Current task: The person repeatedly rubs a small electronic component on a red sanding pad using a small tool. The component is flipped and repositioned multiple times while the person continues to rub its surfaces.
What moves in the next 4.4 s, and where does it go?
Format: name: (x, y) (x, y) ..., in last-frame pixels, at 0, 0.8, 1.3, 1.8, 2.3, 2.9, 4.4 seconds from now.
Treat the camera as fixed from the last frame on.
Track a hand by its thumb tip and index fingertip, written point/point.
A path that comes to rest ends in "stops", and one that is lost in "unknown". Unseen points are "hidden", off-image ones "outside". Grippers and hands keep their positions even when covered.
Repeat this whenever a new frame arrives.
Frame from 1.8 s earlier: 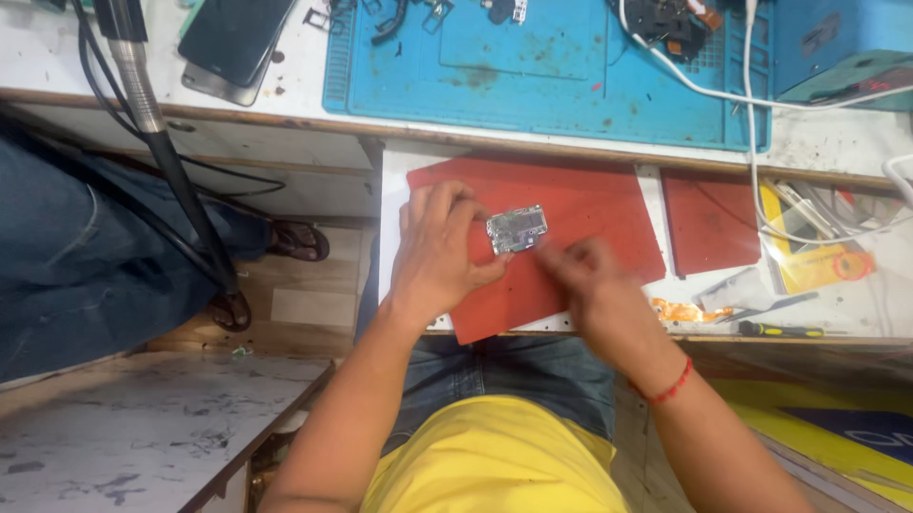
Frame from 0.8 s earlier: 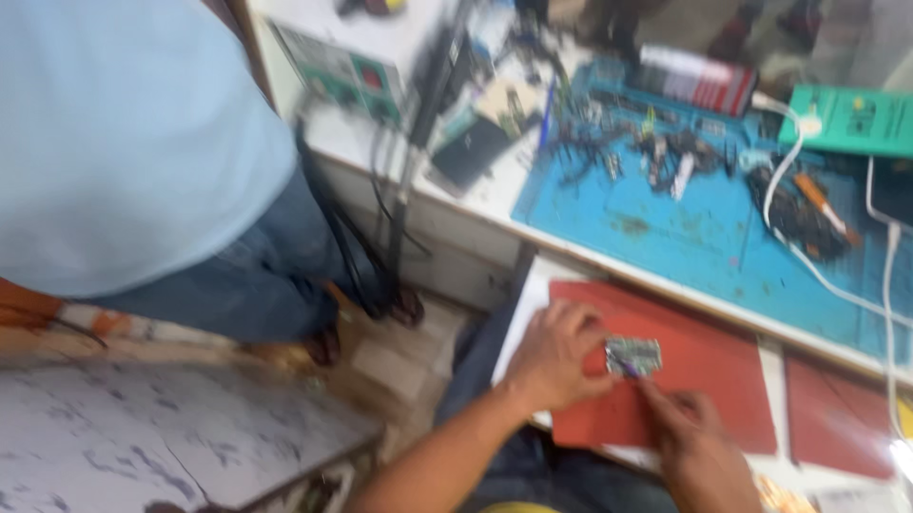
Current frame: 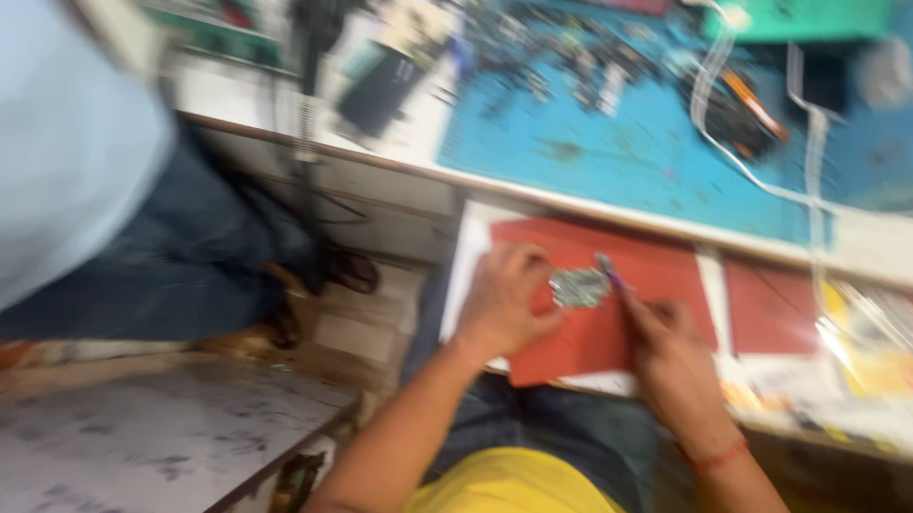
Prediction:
small phone circuit board: (579, 288) (574, 278) (581, 280) (575, 285) (573, 288) (581, 275) (576, 269)
purple toothbrush: (616, 279) (568, 304) (591, 294) (607, 281) (602, 282) (594, 293) (601, 278)
right hand: (645, 340)/(622, 290) (610, 351)/(586, 294) (620, 341)/(595, 292) (622, 348)/(603, 301) (634, 341)/(608, 294) (641, 340)/(608, 295) (631, 341)/(605, 290)

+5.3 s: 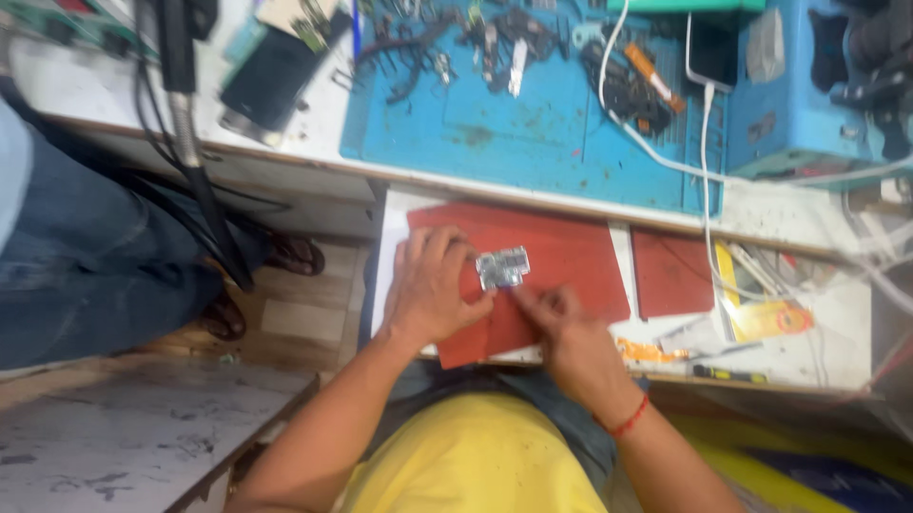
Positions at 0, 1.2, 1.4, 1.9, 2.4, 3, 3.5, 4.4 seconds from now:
purple toothbrush: (514, 285) (513, 288) (506, 296) (503, 295) (503, 292) (532, 257) (529, 254) (509, 299)

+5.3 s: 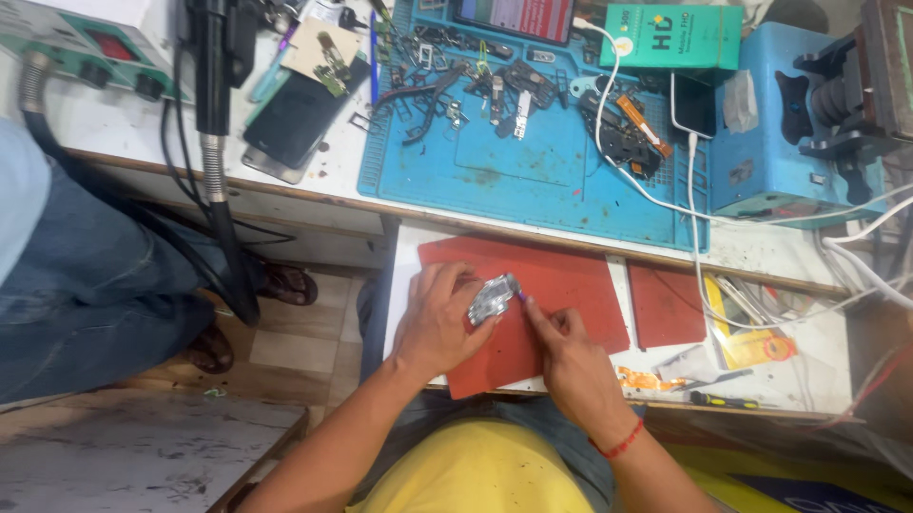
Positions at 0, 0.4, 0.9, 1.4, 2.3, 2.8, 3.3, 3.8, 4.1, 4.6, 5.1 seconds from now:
purple toothbrush: (521, 295) (494, 320) (521, 307) (503, 316) (502, 314) (489, 315) (495, 318) (524, 288) (499, 310) (510, 301) (509, 278)
left hand: (493, 323)/(482, 284) (471, 326)/(456, 288) (489, 324)/(475, 289) (486, 329)/(475, 291) (482, 328)/(472, 291) (477, 321)/(465, 283) (484, 323)/(472, 287) (485, 323)/(467, 286) (480, 319)/(468, 286) stops
right hand: (554, 346)/(532, 302) (538, 364)/(510, 316) (550, 353)/(532, 304) (540, 352)/(514, 308) (543, 350)/(513, 305) (539, 351)/(506, 305) (543, 348)/(514, 308) (554, 335)/(533, 286) (541, 350)/(513, 307) (540, 341)/(511, 300) (543, 336)/(514, 295)

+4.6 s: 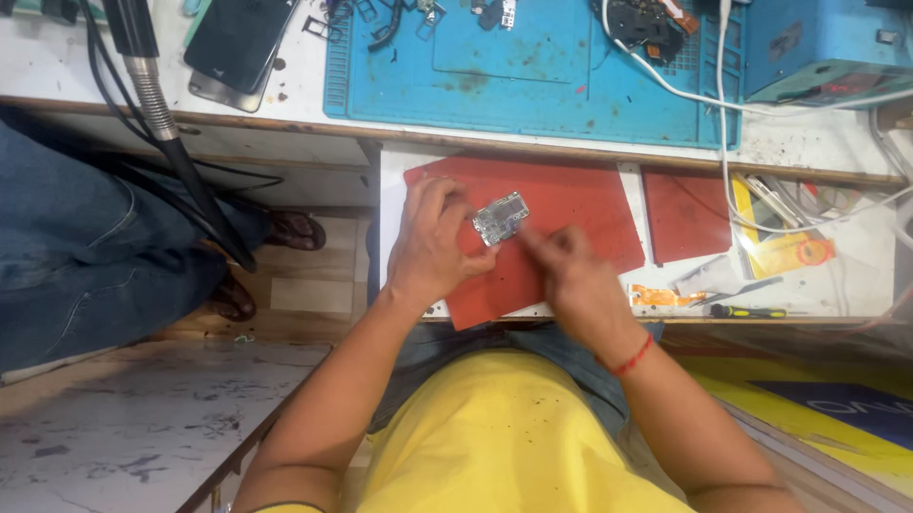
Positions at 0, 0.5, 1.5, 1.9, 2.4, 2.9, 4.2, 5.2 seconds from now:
purple toothbrush: (516, 228) (515, 203) (518, 227) (497, 238) (508, 209) (514, 229) (504, 231) (501, 238)
right hand: (552, 269)/(517, 227) (555, 263)/(521, 221) (552, 260)/(521, 215) (545, 267)/(508, 225) (557, 258)/(519, 208) (549, 264)/(519, 222) (548, 267)/(510, 223) (541, 265)/(501, 226)

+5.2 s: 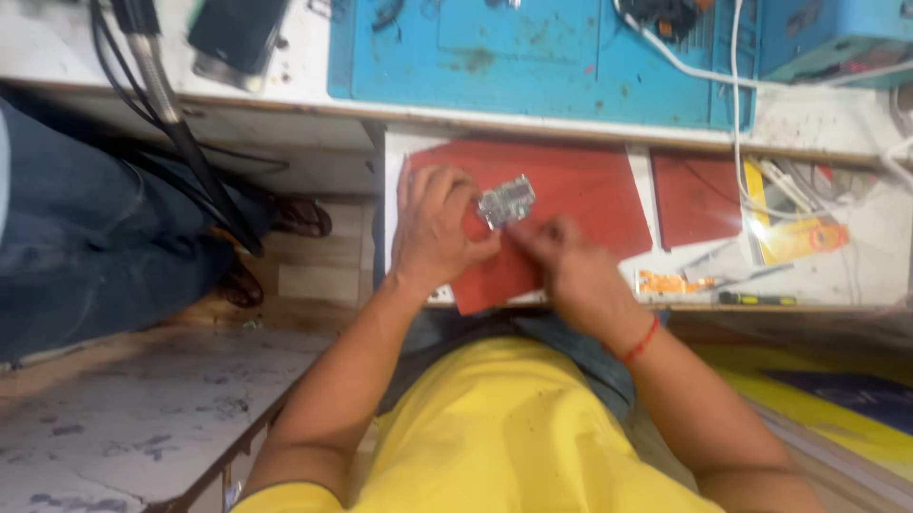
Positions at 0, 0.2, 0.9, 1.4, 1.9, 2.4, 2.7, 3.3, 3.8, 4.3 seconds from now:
purple toothbrush: (511, 225) (520, 199) (531, 191) (520, 209) (501, 219) (525, 211) (533, 182) (522, 217) (517, 224) (521, 184)
right hand: (552, 252)/(510, 213) (562, 241)/(529, 198) (566, 243)/(535, 196) (563, 253)/(528, 206) (547, 257)/(509, 213) (561, 248)/(527, 206) (567, 238)/(540, 191) (556, 253)/(523, 206) (560, 249)/(521, 206) (566, 240)/(534, 194)

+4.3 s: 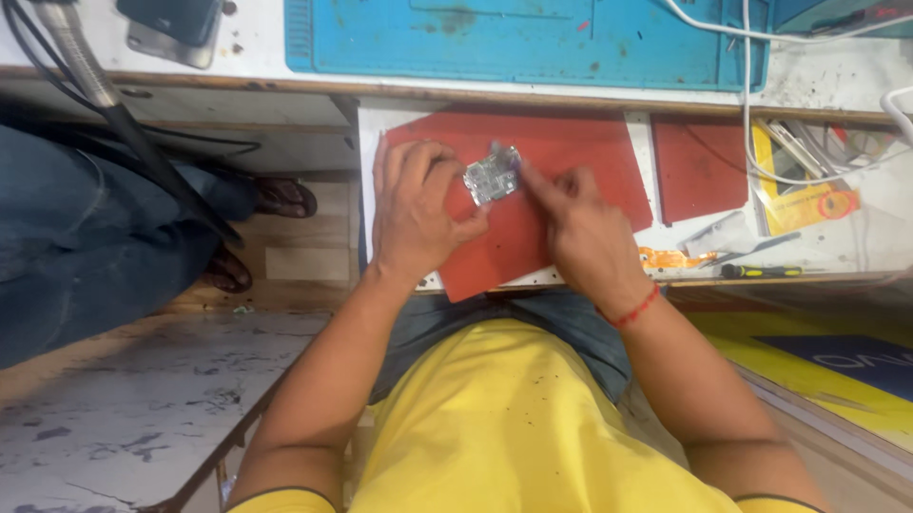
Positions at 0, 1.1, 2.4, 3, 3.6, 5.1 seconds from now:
small phone circuit board: (492, 175) (491, 169) (493, 175) (499, 175) (491, 170) (469, 190)
purple toothbrush: (514, 160) (489, 186) (523, 156) (494, 199) (521, 143) (495, 183)
left hand: (484, 209)/(462, 170) (478, 217)/(457, 167) (482, 213)/(462, 172) (485, 215)/(463, 174) (482, 209)/(460, 170) (469, 221)/(443, 177)
right hand: (563, 218)/(527, 170) (545, 236)/(506, 186) (559, 225)/(527, 172) (557, 234)/(517, 187) (562, 219)/(524, 173) (549, 228)/(512, 180)

